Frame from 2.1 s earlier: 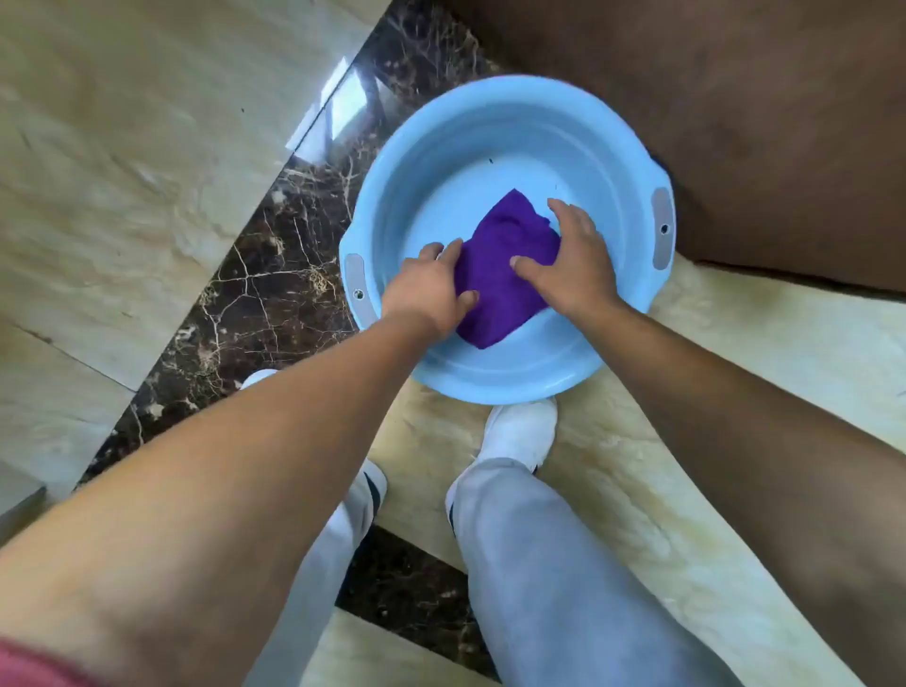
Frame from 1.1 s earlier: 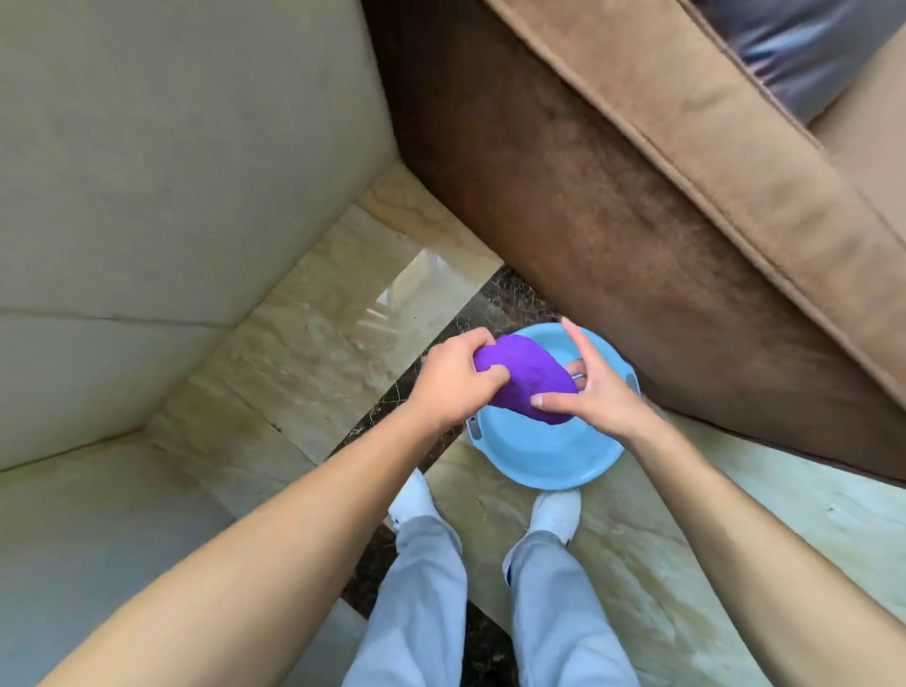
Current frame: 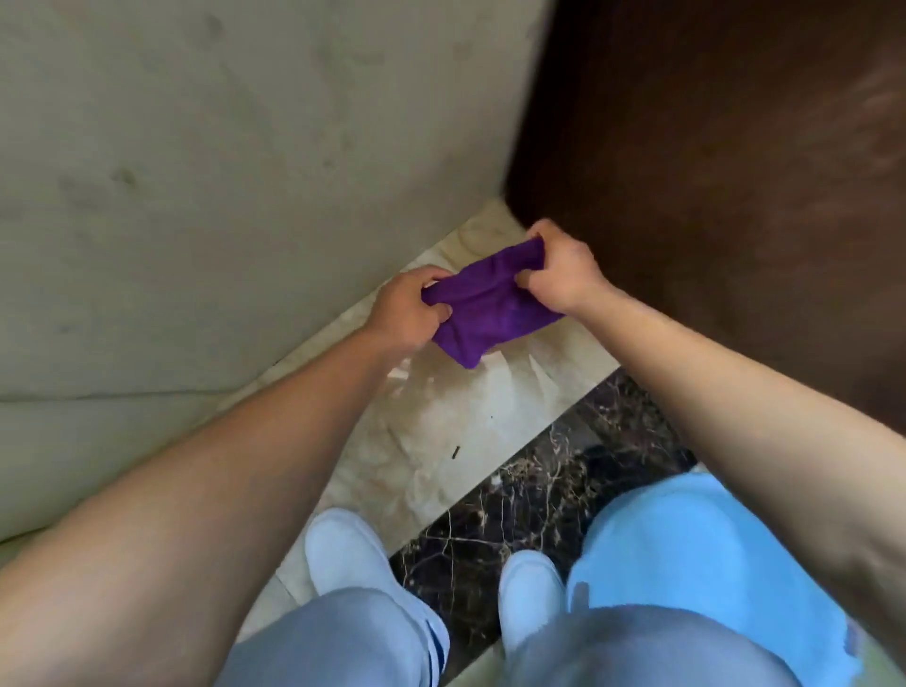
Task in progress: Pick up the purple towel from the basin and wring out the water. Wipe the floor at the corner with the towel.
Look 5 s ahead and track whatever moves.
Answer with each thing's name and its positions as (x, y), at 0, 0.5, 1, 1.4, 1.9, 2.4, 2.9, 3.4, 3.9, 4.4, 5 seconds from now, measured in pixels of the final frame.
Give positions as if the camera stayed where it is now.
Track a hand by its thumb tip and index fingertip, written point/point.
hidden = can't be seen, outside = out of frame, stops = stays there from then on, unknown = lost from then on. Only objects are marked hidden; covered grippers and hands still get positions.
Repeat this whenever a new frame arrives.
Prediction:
purple towel: (488, 302) (461, 266) (461, 263) (467, 250) (471, 249) (482, 246) (471, 249) (429, 287) (302, 383) (269, 413) (276, 403)
left hand: (441, 314)/(452, 283) (424, 275)/(417, 252) (402, 341)/(396, 320) (391, 382)/(360, 330) (399, 397)/(357, 338) (373, 398)/(357, 338) (360, 438)/(302, 381) (307, 475)/(252, 430) (285, 517)/(223, 471) (284, 583)/(217, 560) (265, 606)/(188, 589)
right hand: (516, 277)/(524, 251) (487, 236)/(498, 215) (449, 287)/(454, 248) (455, 270)/(468, 229) (440, 265)/(471, 227) (468, 262)/(488, 220) (449, 261)/(474, 221) (412, 306)/(435, 256) (276, 417)/(303, 358) (251, 450)/(265, 395) (267, 440)/(274, 386)

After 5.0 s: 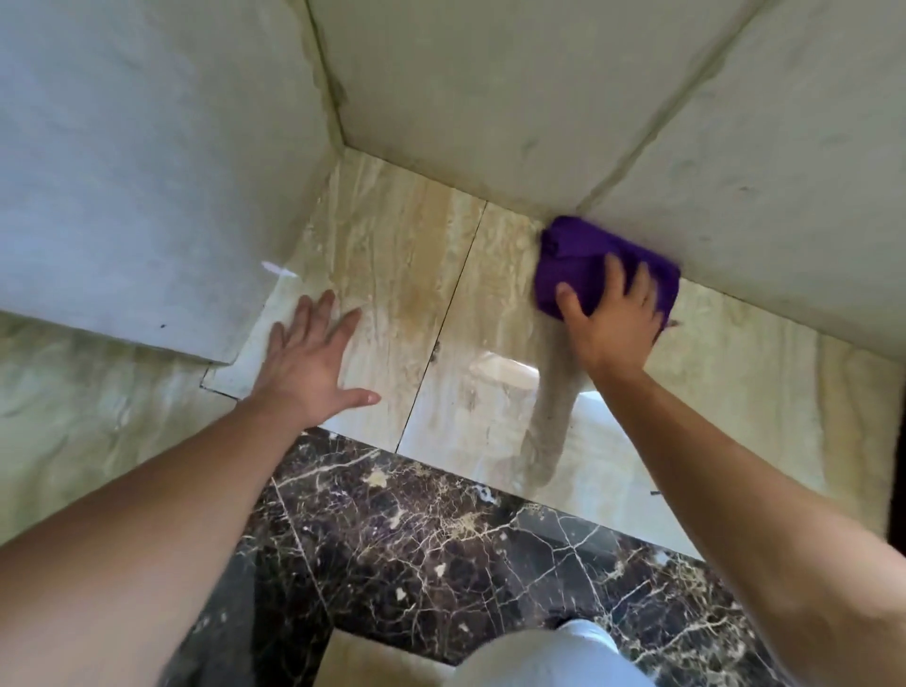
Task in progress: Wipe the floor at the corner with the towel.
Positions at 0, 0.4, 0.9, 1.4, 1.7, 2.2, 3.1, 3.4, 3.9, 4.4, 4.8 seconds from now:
purple towel: (604, 273) (449, 213) (389, 192) (346, 214) (355, 207) (305, 306) (254, 387) (233, 396) (182, 390) (101, 420) (101, 377)
left hand: (380, 394)/(353, 301) (383, 395)/(353, 299) (352, 383)/(333, 307) (326, 458)/(259, 380) (306, 486)/(215, 397) (306, 487)/(219, 381) (175, 558)/(116, 450) (114, 574)/(49, 474) (106, 590)/(33, 485) (48, 610)/outside (48, 586)/outside
right hand: (560, 288)/(609, 260) (384, 231)/(417, 196) (341, 200)/(369, 165) (339, 261)/(325, 221) (336, 245)/(345, 159) (289, 355)/(289, 266) (216, 435)/(253, 340) (262, 456)/(231, 416) (151, 428)/(151, 373) (123, 502)/(87, 448) (70, 419)/(51, 376)

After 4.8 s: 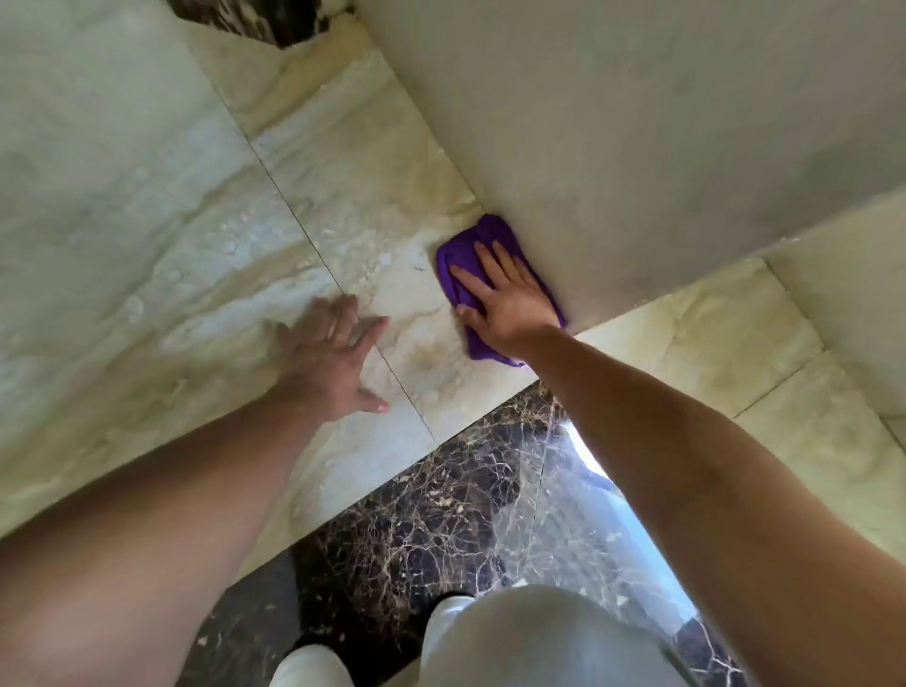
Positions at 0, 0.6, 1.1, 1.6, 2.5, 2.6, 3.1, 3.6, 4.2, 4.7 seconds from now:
purple towel: (493, 288) (490, 283) (412, 164) (441, 204) (373, 98) (356, 68) (356, 70) (330, 54) (241, 49) (266, 57)
left hand: (387, 404)/(380, 310) (361, 310)/(334, 217) (338, 312)/(328, 229) (288, 266)/(255, 179) (224, 162)/(180, 91) (209, 179)/(164, 109) (206, 177)/(152, 101) stops
right hand: (460, 302)/(458, 263) (463, 317)/(467, 272) (394, 198)/(396, 159) (420, 234)/(419, 191) (324, 121)/(349, 88) (315, 101)/(330, 64) (324, 96)/(342, 50) (308, 84)/(304, 55) (225, 85)/(211, 50) (237, 92)/(226, 59)

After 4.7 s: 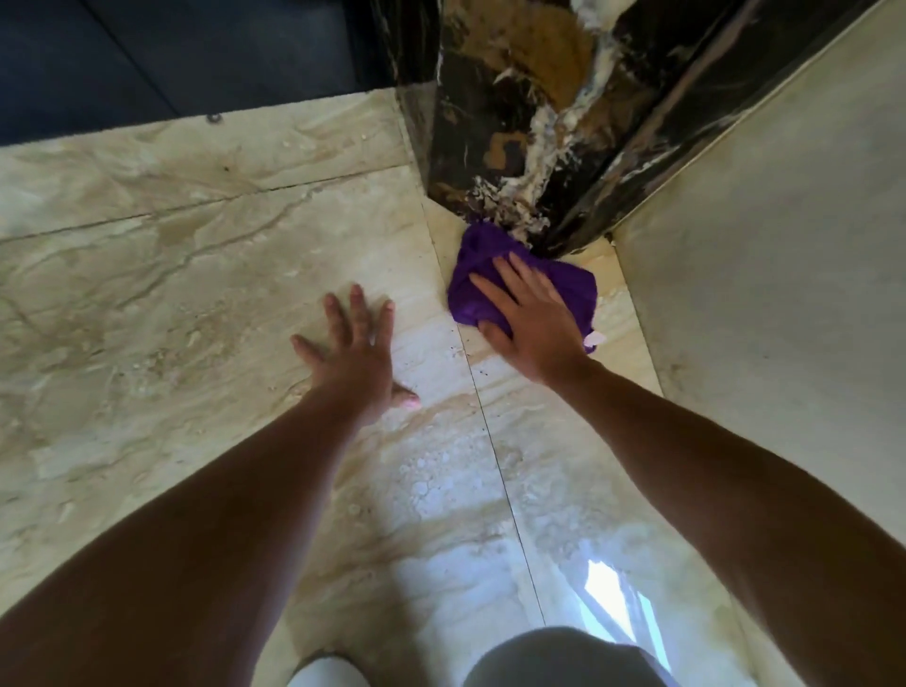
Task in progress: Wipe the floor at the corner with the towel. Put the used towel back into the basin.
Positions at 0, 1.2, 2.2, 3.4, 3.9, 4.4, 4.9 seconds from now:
purple towel: (520, 289) (617, 414) hidden hidden hidden outside outside
left hand: (421, 399)/(385, 298) (407, 366)/(369, 305) unknown
right hand: (476, 316)/(472, 272) (593, 395)/(598, 356) unknown

